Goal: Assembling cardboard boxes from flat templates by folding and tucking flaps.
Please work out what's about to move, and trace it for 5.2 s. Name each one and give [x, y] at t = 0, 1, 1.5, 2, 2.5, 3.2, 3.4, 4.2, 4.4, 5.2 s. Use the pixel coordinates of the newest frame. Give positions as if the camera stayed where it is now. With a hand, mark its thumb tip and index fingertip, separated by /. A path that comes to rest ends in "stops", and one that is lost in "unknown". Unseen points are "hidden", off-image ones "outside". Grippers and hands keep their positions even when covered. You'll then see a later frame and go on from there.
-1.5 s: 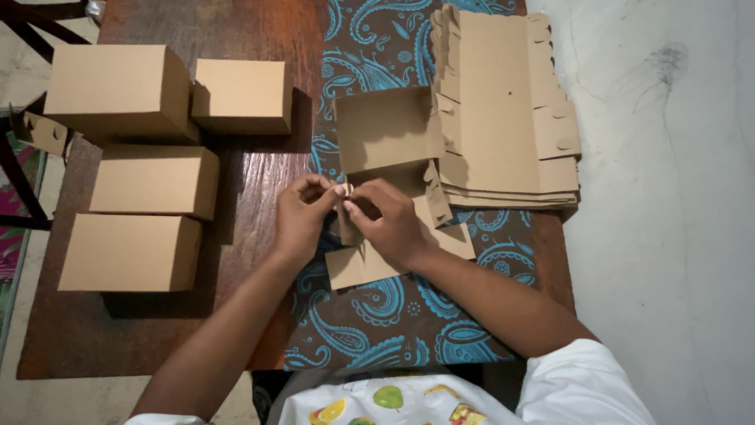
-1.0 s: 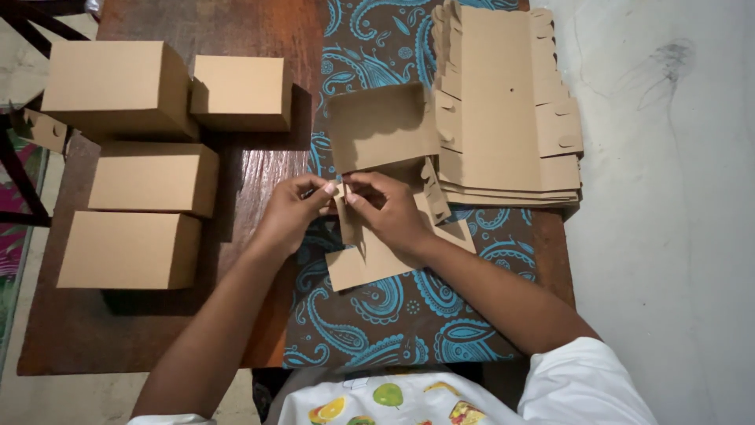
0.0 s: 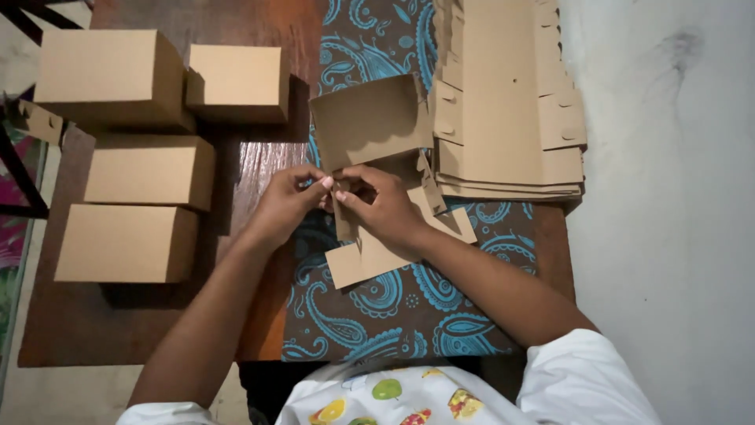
brown cardboard box with scalloped lid: [385, 165] [381, 165] [381, 164] [380, 165] [382, 163] [380, 164] [380, 164] [379, 164] [377, 161] [369, 174]
left hand: [332, 181]/[331, 182] [332, 180]/[327, 182] [330, 181]/[325, 183] [331, 181]/[328, 182] [328, 180]/[326, 181] [327, 181]/[323, 180] [327, 181]/[324, 181] [330, 183]/[326, 186] [323, 179]/[323, 188] [325, 196]/[314, 210]
right hand: [337, 193]/[336, 177] [337, 192]/[333, 178] [334, 195]/[335, 174] [336, 193]/[334, 176] [337, 193]/[333, 177] [336, 194]/[336, 176] [337, 194]/[334, 176] [336, 194]/[333, 179] [336, 193]/[332, 178] [339, 208]/[331, 196]

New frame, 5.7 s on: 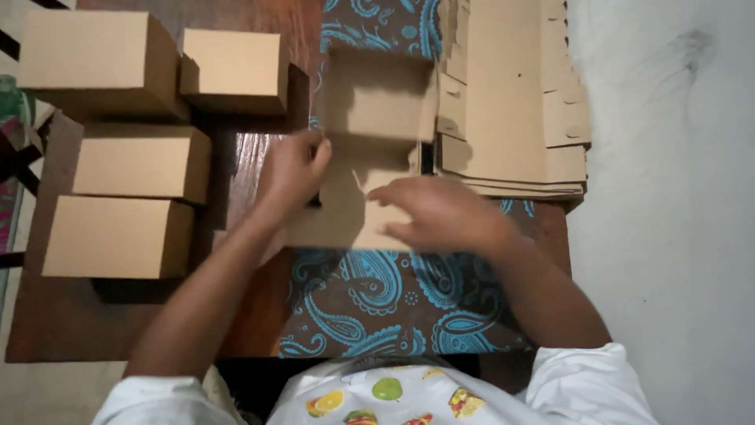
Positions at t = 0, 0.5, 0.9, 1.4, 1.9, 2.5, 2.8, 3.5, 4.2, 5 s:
brown cardboard box with scalloped lid: [372, 151] [363, 115] [364, 117] [364, 115] [366, 115] [362, 114] [364, 115] [369, 107] [369, 100] [381, 96]
left hand: [329, 146]/[323, 156] [405, 197]/[392, 180] [423, 206]/[416, 192] [414, 197]/[404, 197] [413, 182]/[399, 193] [418, 183]/[410, 186] [403, 172]/[396, 183] [409, 175]/[401, 150] [413, 197]/[401, 178] [415, 150]/[412, 131]
right hand: [382, 229]/[372, 200] [447, 176]/[446, 164] [419, 159]/[405, 136] [420, 158]/[406, 147] [415, 154]/[407, 148] [415, 149]/[406, 145] [418, 143]/[411, 139] [415, 153]/[412, 129] [412, 163]/[415, 135] [427, 142]/[429, 120]

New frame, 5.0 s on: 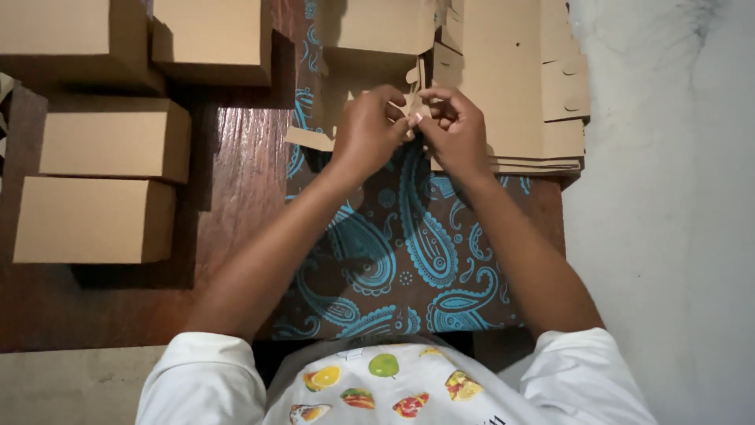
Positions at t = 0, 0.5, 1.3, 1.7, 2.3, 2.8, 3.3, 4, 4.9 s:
left hand: [408, 124]/[403, 104] [413, 145]/[410, 107] [411, 140]/[409, 110] [411, 137]/[414, 111] [412, 134]/[415, 113] [413, 135]/[416, 108] [405, 132]/[409, 103] [408, 126]/[409, 103] [413, 124]/[412, 103]
right hand: [420, 116]/[422, 92] [417, 121]/[425, 102] [417, 121]/[427, 99] [425, 119]/[426, 90] [419, 120]/[431, 94] [419, 119]/[429, 106] [425, 117]/[429, 105] [412, 120]/[416, 117] [416, 117]/[417, 116]

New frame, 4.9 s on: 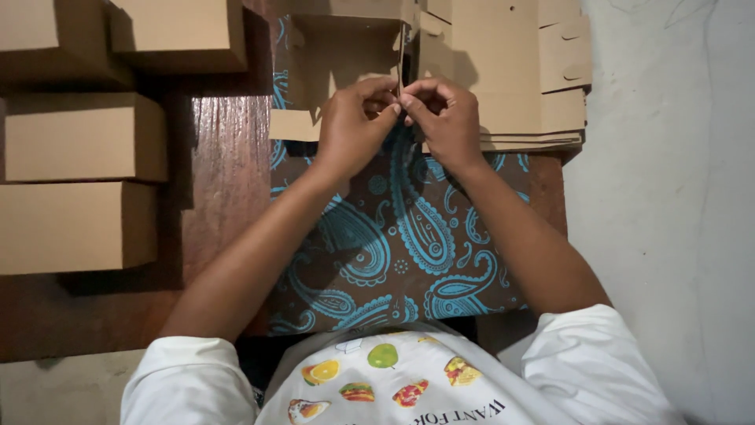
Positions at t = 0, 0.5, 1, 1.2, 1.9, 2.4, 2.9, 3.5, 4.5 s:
left hand: [399, 104]/[397, 81] [401, 95]/[394, 87] [402, 99]/[401, 89] [399, 100]/[399, 86] [397, 94]/[404, 93] [407, 103]/[419, 75] [315, 73]/[319, 74] [307, 115]/[313, 108] [304, 106]/[310, 104]
right hand: [402, 96]/[403, 95] [401, 96]/[403, 95] [402, 97]/[403, 96] [401, 99]/[401, 98] [406, 94]/[406, 91] [404, 101]/[407, 79] [398, 93]/[402, 89] [337, 166]/[323, 149] [340, 146]/[334, 118]

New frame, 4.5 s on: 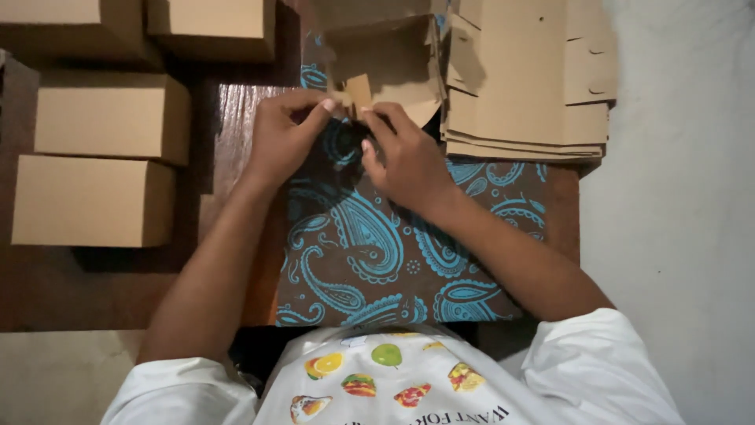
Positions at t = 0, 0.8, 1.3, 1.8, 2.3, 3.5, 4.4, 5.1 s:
brown cardboard box with scalloped lid: [382, 53] [389, 50] [389, 51] [388, 50] [395, 43] [397, 48] [389, 57] [391, 71]
left hand: [334, 100]/[340, 99] [339, 106]/[341, 90] [342, 109]/[344, 97] [343, 111]/[343, 86] [333, 99]/[333, 96] [348, 108]/[347, 103] [343, 107]/[336, 88] [362, 125]/[336, 82]
right hand: [365, 143]/[362, 114] [360, 105]/[351, 88] [362, 110]/[346, 87] [358, 109]/[344, 88] [352, 111]/[353, 87] [350, 118]/[349, 97] [356, 115]/[337, 85] [454, 14]/outside

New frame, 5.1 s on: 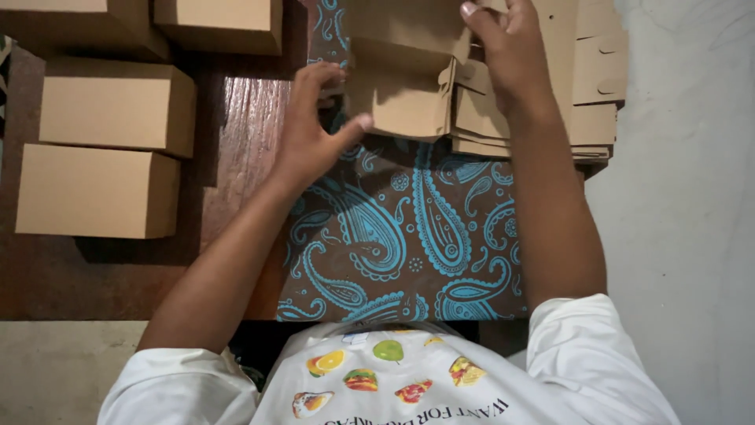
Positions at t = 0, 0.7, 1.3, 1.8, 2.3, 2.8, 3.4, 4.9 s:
brown cardboard box with scalloped lid: [401, 65] [388, 59] [387, 56] [389, 61] [391, 64] [379, 65] [381, 64] [364, 64]
left hand: [370, 119]/[345, 75] [362, 114]/[328, 80] [351, 104]/[329, 59] [359, 124]/[324, 48] [359, 131]/[349, 63] [341, 94]/[326, 75] [337, 109]/[334, 55] [357, 112]/[333, 55]
right hand: [467, 8]/outside [461, 60]/[440, 0] [456, 63]/[439, 18] [450, 67]/[436, 17] [446, 71]/[439, 17] [462, 78]/[421, 36] [468, 93]/[426, 66] [386, 149]/[376, 59]

